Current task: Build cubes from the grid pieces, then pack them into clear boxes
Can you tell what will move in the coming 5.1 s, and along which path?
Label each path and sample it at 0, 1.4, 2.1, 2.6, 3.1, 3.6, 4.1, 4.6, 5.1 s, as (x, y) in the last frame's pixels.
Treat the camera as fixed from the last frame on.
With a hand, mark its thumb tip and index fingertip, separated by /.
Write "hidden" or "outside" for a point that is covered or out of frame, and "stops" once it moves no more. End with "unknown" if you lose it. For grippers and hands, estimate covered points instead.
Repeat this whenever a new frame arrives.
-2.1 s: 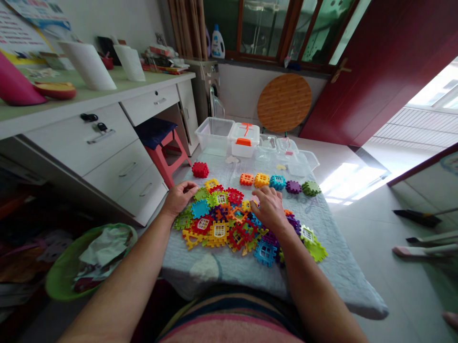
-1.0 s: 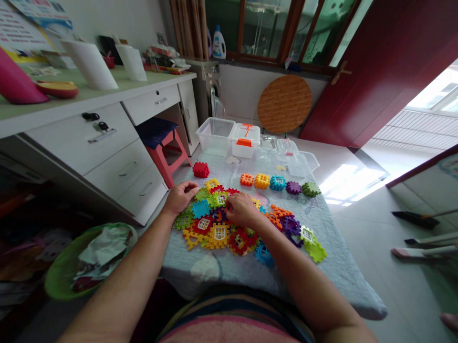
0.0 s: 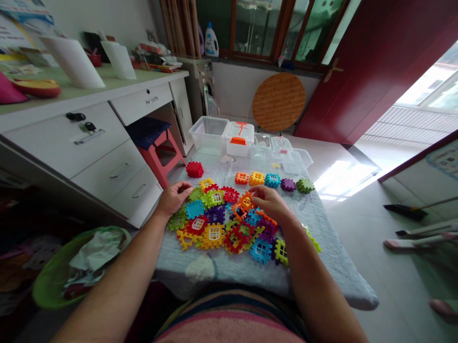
orange grid piece: (243, 206) (234, 212) (228, 216) (229, 217) (239, 205) (234, 211) (253, 195) (249, 200) (248, 200)
left hand: (193, 189)/(192, 189) (194, 187)/(193, 186) (235, 257)/(225, 209) (237, 251)/(227, 208) (239, 242)/(233, 205) (239, 247)/(229, 202) (193, 190)/(193, 183) (196, 180)/(196, 184) (190, 182)/(191, 185)
right hand: (251, 200)/(249, 195) (243, 206)/(238, 203) (227, 222)/(230, 210) (230, 225)/(231, 210) (240, 213)/(239, 197) (232, 217)/(237, 207) (250, 204)/(250, 190) (247, 208)/(249, 199) (246, 207)/(247, 191)

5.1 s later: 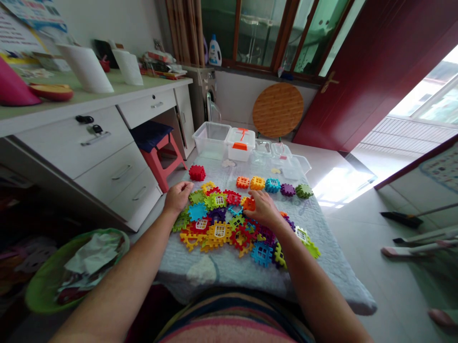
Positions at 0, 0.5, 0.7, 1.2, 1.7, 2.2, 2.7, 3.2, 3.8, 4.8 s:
orange grid piece: (249, 204) (251, 196) (247, 180) stops
yellow grid piece: (248, 203) (248, 203) (248, 203) (248, 203) (248, 203) (248, 203) (248, 203) (247, 201) (266, 189) (259, 181)
left hand: (193, 185)/(193, 188) (193, 185)/(193, 189) (193, 185)/(193, 189) (193, 186)/(193, 189) (194, 186)/(193, 190) (197, 192)/(197, 190) (198, 192)/(197, 191) (198, 193)/(197, 191) (198, 193)/(197, 191) (200, 197)/(202, 193)
right hand: (247, 211)/(248, 195) (249, 202)/(249, 186) (244, 188)/(246, 171) (241, 188)/(239, 173) (242, 184)/(243, 165) (277, 216)/(272, 208) (272, 208)/(275, 205) (246, 207)/(247, 199) (264, 196)/(261, 184) (242, 208)/(236, 198)

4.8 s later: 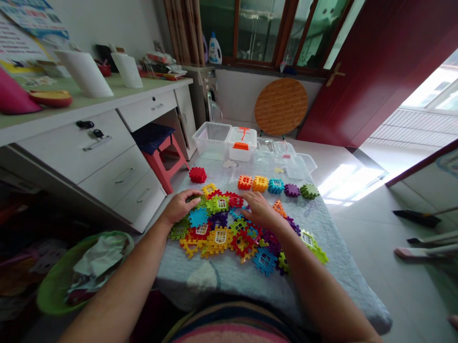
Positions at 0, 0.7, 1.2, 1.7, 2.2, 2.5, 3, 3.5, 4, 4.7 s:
red window grid piece: (235, 200) (255, 202) (257, 209) (256, 209) (254, 211) (250, 213) (254, 213) (255, 213) (225, 181) (200, 171)
red grid piece: hidden hidden hidden (230, 198) (235, 214) (237, 212) (257, 211) (259, 212) (228, 180) (200, 168)
left hand: (201, 200)/(202, 196) (208, 193)/(214, 189) (217, 199)/(223, 192) (225, 198)/(229, 199) (226, 219)/(239, 206) (230, 219)/(239, 207) (250, 219)/(250, 212) (249, 221)/(249, 214) (220, 190)/(224, 180) (193, 176)/(198, 168)
right hand: (243, 211)/(238, 200) (262, 204)/(257, 202) (257, 216)/(256, 203) (256, 217)/(254, 203) (254, 222)/(252, 204) (256, 211)/(258, 196) (270, 200)/(270, 191) stops

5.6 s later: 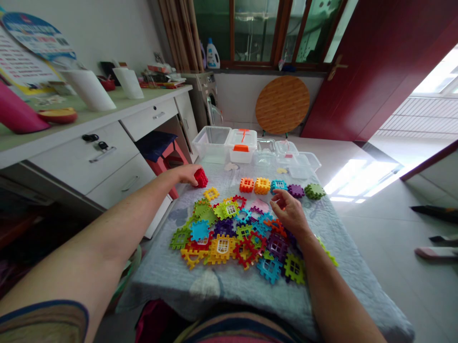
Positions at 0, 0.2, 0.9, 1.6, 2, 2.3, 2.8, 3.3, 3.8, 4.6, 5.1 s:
lime green window grid piece: (230, 209) (230, 209) (230, 209) (233, 207) (241, 212) (243, 216) (246, 216) (243, 231) stops
solid lime green grid piece: hidden hidden hidden hidden hidden (235, 214) (235, 211) (247, 213) (249, 215) (249, 214) (228, 190)
left hand: (195, 185)/(204, 174) (198, 183)/(204, 163) (216, 196)/(223, 193) (230, 215)/(231, 205) (240, 217)/(243, 209) (234, 228)/(243, 208) (235, 221)/(246, 205) (248, 225)/(253, 204) (248, 223)/(254, 206) (247, 222)/(255, 208) (226, 199)/(229, 185)
right hand: (272, 203)/(272, 193) (272, 203)/(272, 194) (271, 205)/(269, 196) (269, 206)/(267, 199) (261, 211)/(259, 203) (253, 221)/(249, 207) (253, 223)/(245, 204) (255, 221)/(251, 199) (256, 222)/(251, 201) (257, 221)/(253, 199) (260, 214)/(258, 196)

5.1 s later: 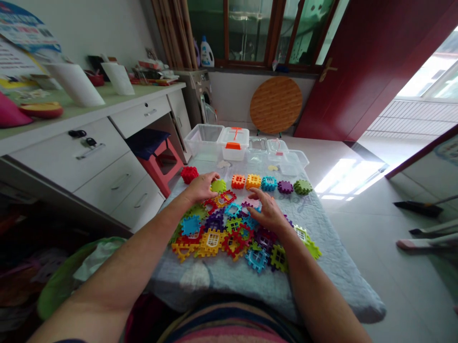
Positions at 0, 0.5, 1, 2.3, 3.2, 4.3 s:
yellow grid piece: (209, 193) (209, 193) (209, 193) (210, 194) (226, 209) (225, 208)
red open frame piece: (225, 198) (225, 198) (225, 198) (225, 198) (225, 198) (243, 209)
left hand: (217, 195)/(220, 181) (218, 186)/(223, 176) (219, 189)/(227, 178) (209, 197)/(214, 190) (221, 198)/(228, 196) (217, 213)/(231, 205)
right hand: (250, 208)/(248, 191) (250, 209)/(247, 193) (251, 208)/(248, 193) (251, 208)/(248, 195) (250, 208)/(247, 198) (253, 217)/(241, 208)

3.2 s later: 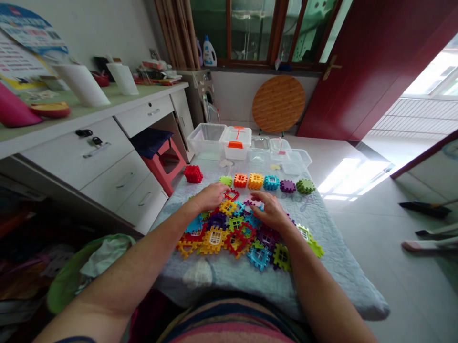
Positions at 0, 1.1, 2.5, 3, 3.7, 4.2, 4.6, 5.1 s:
red open frame piece: (232, 194) (245, 207) hidden hidden (255, 220) (254, 211) (233, 193) (236, 199)
red open frame piece: (237, 243) (237, 243) (237, 243) hidden hidden hidden (232, 196) (235, 200)
left hand: (223, 196)/(230, 194) (220, 211)/(233, 203) (240, 237)/(235, 216) (236, 244)/(240, 221) (255, 228)/(251, 208) (254, 229)/(253, 211) (238, 200)/(231, 183) (237, 205)/(233, 191)
right hand: (253, 207)/(249, 197) (256, 215)/(243, 206) (243, 225)/(250, 224) (250, 214)/(253, 217) (262, 196)/(262, 200) stops

